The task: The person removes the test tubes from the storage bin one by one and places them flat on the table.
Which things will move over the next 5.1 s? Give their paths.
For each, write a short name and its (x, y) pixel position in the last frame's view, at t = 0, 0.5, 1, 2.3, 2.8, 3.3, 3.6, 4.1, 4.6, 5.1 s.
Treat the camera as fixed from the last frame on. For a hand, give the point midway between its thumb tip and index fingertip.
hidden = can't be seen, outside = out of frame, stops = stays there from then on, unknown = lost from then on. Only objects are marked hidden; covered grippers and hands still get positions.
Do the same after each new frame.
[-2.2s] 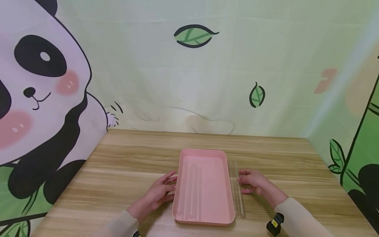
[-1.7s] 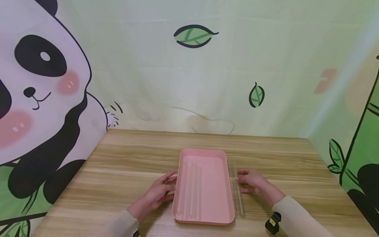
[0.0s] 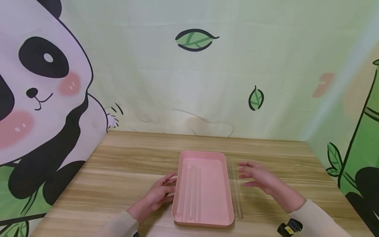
clear glass test tube: (198, 194) (198, 194) (198, 194) (198, 194) (198, 194) (198, 193) (198, 193) (199, 192) (200, 190) (201, 187)
right hand: (234, 162) (223, 164) (212, 167) (198, 172) (197, 175) (196, 177) (197, 177) (199, 176) (200, 172) (199, 166)

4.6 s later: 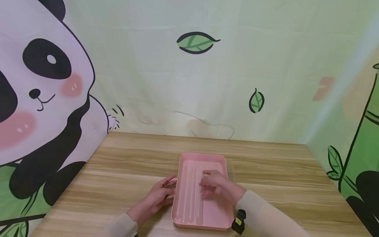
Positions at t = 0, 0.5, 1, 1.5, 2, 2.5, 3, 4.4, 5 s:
clear glass test tube: (200, 192) (201, 189) (207, 184) (218, 182) (232, 184) (242, 188) (246, 189) (242, 193) (242, 192)
right hand: (200, 174) (199, 168) (204, 165) (214, 161) (227, 163) (236, 168) (239, 171) (235, 176) (236, 173)

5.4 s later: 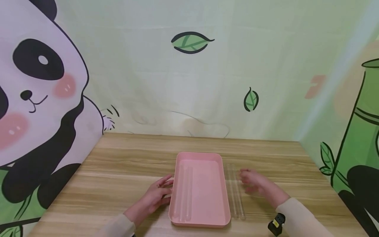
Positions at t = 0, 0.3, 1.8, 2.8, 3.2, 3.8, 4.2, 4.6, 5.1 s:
right hand: (235, 168) (236, 160) (199, 160) (190, 172) (189, 173) (187, 177) stops

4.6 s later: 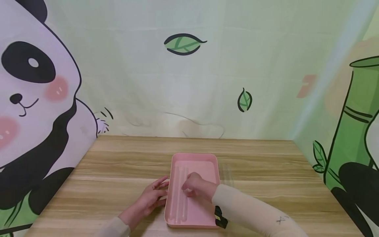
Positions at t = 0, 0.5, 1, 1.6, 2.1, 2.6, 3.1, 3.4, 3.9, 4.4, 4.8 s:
clear glass test tube: (185, 194) (185, 193) (186, 191) (185, 183) (191, 178) (204, 176) (221, 178) (228, 183) (237, 186) (239, 189) (240, 190)
right hand: (183, 179) (184, 177) (185, 173) (184, 167) (189, 163) (200, 160) (215, 161) (223, 165) (230, 170) (232, 174) (233, 175)

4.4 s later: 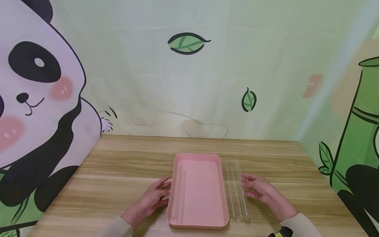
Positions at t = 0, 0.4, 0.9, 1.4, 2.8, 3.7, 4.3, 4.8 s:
right hand: (236, 174) (236, 176) (237, 177) (235, 177) (236, 175) (243, 167) (234, 164) (220, 161)

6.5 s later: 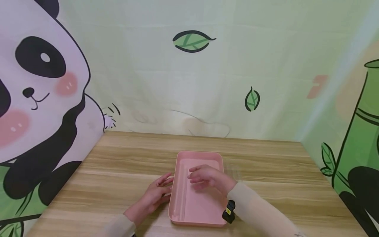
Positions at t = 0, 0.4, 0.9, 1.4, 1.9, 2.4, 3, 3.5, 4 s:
clear glass test tube: (183, 192) (183, 192) (183, 192) (183, 192) (183, 192) (184, 192) (185, 190) (189, 184) (196, 178)
right hand: (187, 170) (187, 173) (184, 174) (183, 175) (182, 176) (184, 175) (185, 173) (189, 166) (194, 159)

